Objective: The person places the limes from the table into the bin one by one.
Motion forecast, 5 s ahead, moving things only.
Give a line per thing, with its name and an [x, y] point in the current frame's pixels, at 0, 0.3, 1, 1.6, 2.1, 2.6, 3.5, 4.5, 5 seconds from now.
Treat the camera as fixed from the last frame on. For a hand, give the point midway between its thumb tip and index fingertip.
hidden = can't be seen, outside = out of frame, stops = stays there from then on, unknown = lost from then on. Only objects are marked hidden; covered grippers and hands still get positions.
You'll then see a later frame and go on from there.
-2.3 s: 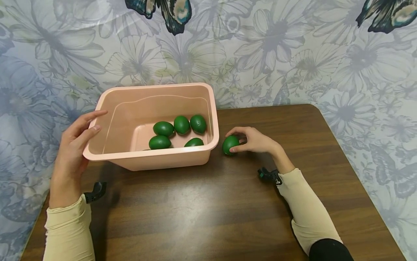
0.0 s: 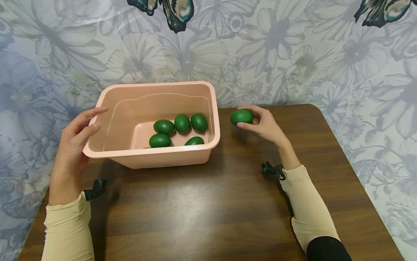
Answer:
green lime: [242, 117] [243, 106] [231, 84] [218, 81] [207, 89] [183, 139] stops
right hand: [233, 117] [234, 106] [223, 82] [211, 79] [198, 87] [205, 84] [221, 91] [242, 113] [244, 113]

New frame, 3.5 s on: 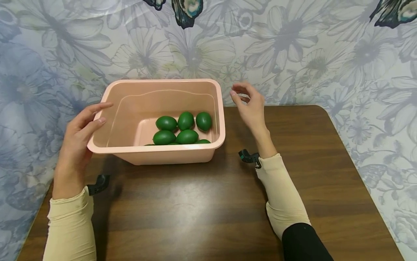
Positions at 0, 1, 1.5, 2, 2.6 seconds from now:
right hand: [227, 89] [248, 113] [250, 113] [264, 121] [259, 123]

